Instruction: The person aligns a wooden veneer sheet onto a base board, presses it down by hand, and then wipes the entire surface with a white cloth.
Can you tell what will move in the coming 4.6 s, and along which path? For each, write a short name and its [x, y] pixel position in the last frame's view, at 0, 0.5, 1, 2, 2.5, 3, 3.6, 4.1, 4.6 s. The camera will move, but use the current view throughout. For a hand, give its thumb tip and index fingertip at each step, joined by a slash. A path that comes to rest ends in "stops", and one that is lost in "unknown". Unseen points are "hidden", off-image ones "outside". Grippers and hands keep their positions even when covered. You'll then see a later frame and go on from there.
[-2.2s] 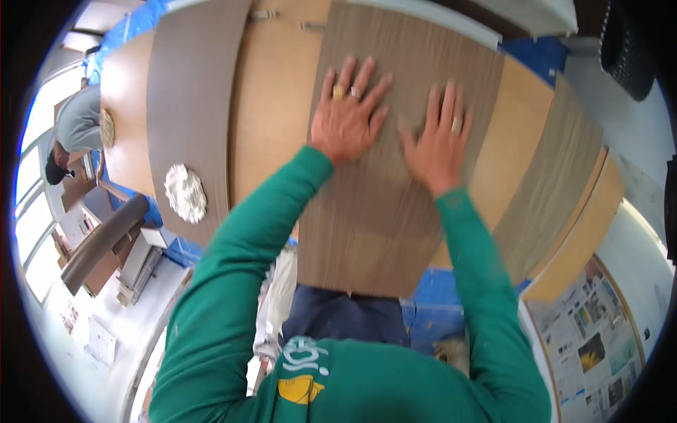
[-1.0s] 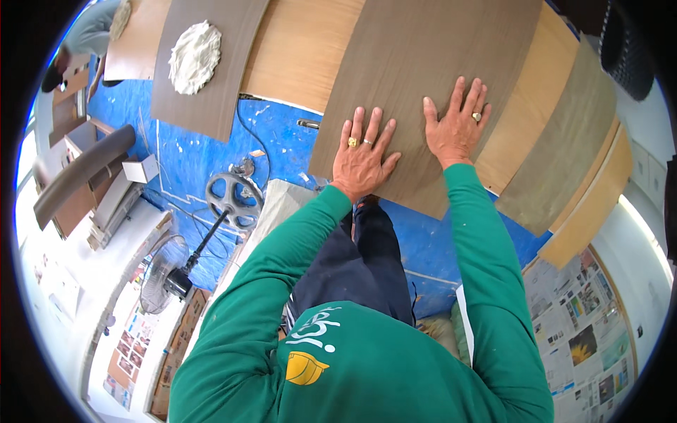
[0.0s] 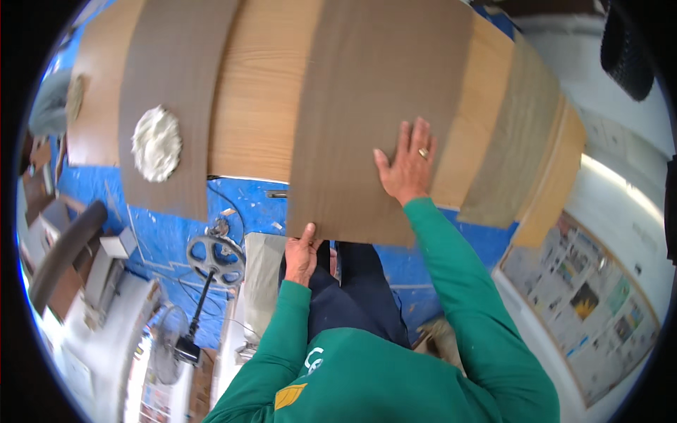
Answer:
white cloth pad: [157, 144] [157, 144] [157, 144] [157, 144] [156, 136] [363, 5] outside [336, 30] [347, 5]
left hand: [311, 226]/[308, 216] [298, 221]/[302, 217] [300, 225]/[310, 239] [377, 109]/[361, 78] [391, 108]/[374, 75] [380, 120]/[369, 89] [372, 124]/[359, 92] stops
right hand: [378, 152]/[408, 123] [359, 222]/[383, 193] [392, 182]/[405, 140] [383, 14]/outside [165, 154]/[154, 145] [353, 27]/[362, 4] outside [327, 32]/[321, 15] [342, 10]/outside

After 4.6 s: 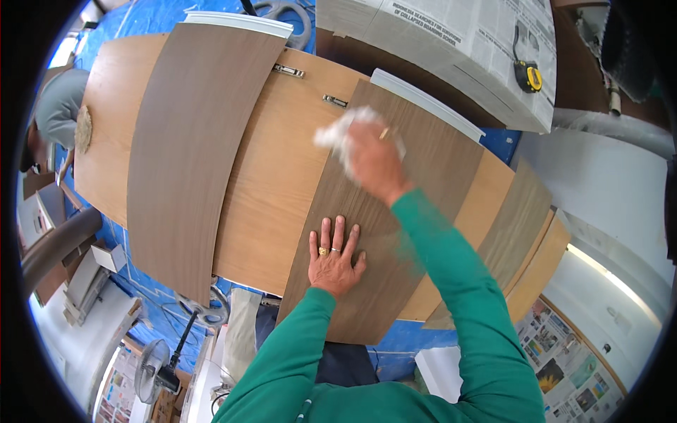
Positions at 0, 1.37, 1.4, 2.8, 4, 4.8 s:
white cloth pad: [360, 142] [433, 135] [447, 146] [364, 154] [333, 185] [368, 269]
left hand: [362, 255]/[354, 226] [353, 254]/[345, 223] [353, 253]/[345, 223] [362, 253]/[355, 224] [357, 282]/[371, 266] [298, 302]/[304, 286]
right hand: [353, 146]/[348, 133] [415, 139]/[423, 122] [433, 145]/[442, 130] [356, 170]/[350, 150] [315, 208]/[311, 179] [369, 264]/[377, 248]

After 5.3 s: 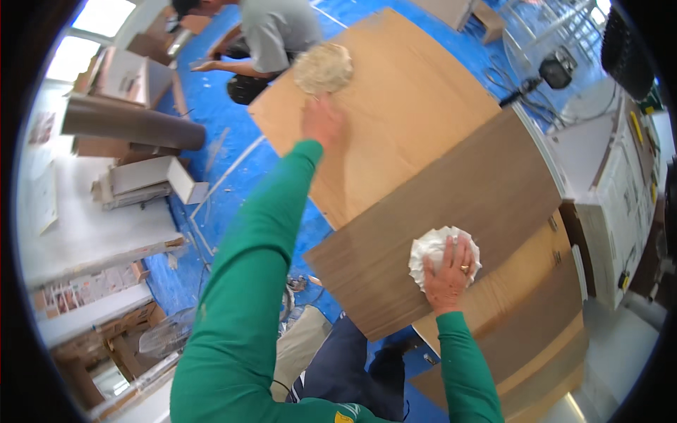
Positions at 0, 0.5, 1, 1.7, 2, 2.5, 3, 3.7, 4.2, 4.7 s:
white cloth pad: [444, 259] [437, 260] [445, 275] stops
stained beige cloth pad: [323, 69] [315, 59] [533, 369] [566, 287] [528, 328] [535, 321] [542, 319] [571, 325] [530, 367] [458, 411]
left hand: [338, 109]/[322, 94] [294, 76]/[296, 66] [489, 352]/[490, 347] [463, 369]/[474, 354] [461, 369]/[471, 354] [461, 370]/[471, 355] [457, 369]/[467, 354] [453, 366]/[466, 350] [458, 359]/[474, 343] [473, 349]/[487, 331]
right hand: [426, 257]/[451, 234] [413, 257]/[438, 237] [522, 358]/[516, 336] [543, 279]/[548, 270] [502, 320]/[504, 310] [506, 319]/[509, 310] [508, 316]/[518, 301] [551, 310]/[563, 305] [508, 347]/[524, 342] [434, 391]/[448, 392]

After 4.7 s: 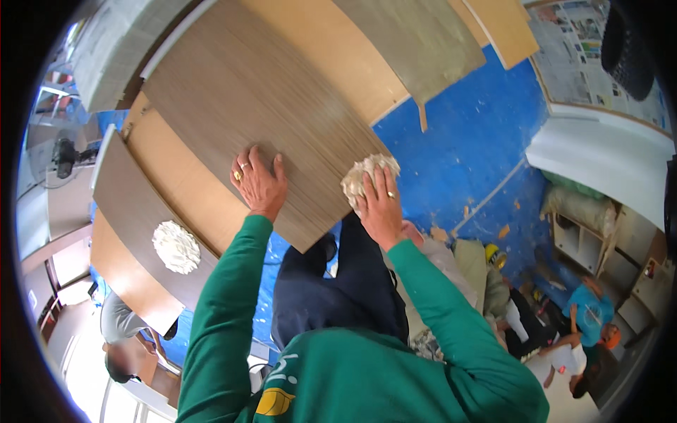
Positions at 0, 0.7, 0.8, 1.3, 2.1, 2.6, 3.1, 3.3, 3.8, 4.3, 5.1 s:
stained beige cloth pad: [370, 182] [245, 57] [221, 33] [291, 79] [371, 181] [378, 167] [258, 52] [212, 15] [327, 183] [161, 73] [189, 130]
left hand: [279, 159]/[254, 145] [245, 126]/[224, 108] [246, 122]/[226, 105] [227, 111]/[212, 92] [225, 112]/[210, 93] [227, 117]/[212, 99] [234, 122]/[218, 103] [234, 119]/[220, 100] [210, 135]/[189, 124] [334, 232]/[330, 236] [333, 221]/[328, 219]
right hand: [357, 199]/[365, 174] [242, 81]/[236, 57] [221, 55]/[215, 33] [281, 93]/[282, 66] [360, 189]/[371, 170] [372, 180]/[374, 157] [265, 68]/[255, 49] [217, 25]/[212, 13] [329, 191]/[309, 197] [165, 74]/[161, 63] [198, 128]/[189, 124]

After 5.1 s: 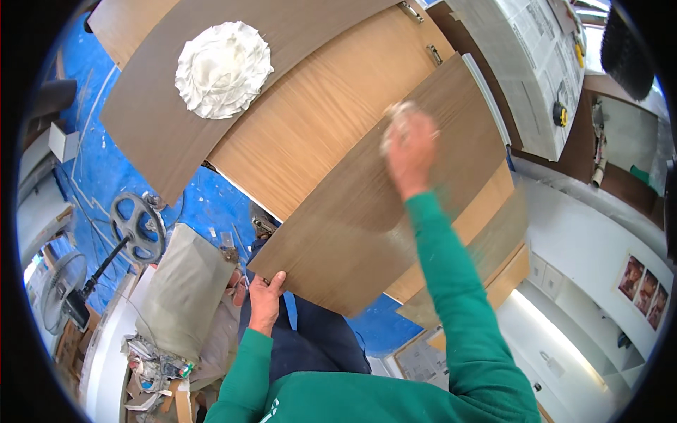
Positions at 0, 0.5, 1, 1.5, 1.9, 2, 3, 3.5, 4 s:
stained beige cloth pad: [403, 127] [410, 127] [409, 129] [359, 185] [294, 249] [353, 207] [402, 204] [402, 204] [389, 205]
left hand: [281, 274]/[276, 261] [282, 274]/[276, 262] [285, 269]/[281, 258] [291, 274]/[289, 258] [280, 284]/[281, 268] [257, 274]/[253, 262] [345, 252]/[350, 222] stops
right hand: [395, 128]/[402, 116] [403, 128]/[411, 115] [401, 132]/[410, 122] [361, 184]/[356, 169] [295, 258]/[284, 248] [349, 212]/[354, 196] [380, 128]/[385, 130] [380, 127]/[386, 129] [384, 179]/[393, 167]

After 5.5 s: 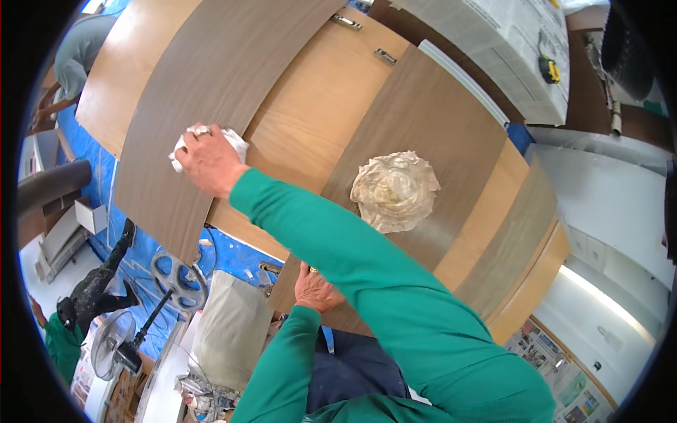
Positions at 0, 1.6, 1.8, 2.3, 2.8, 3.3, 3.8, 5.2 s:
white cloth pad: [207, 149] [375, 117] [341, 191] [343, 190] [345, 196] [293, 292] [161, 166] hidden
stained beige cloth pad: [395, 191] [395, 191] [395, 191] [395, 191] [395, 191] [395, 191] [395, 191] [374, 298]
right hand: [194, 166]/[187, 152] [372, 119]/[366, 105] [346, 189]/[336, 180] [334, 204]/[325, 183] [329, 205]/[332, 182] [295, 301]/[277, 297] [158, 182]/[151, 153] [363, 323]/[345, 316]

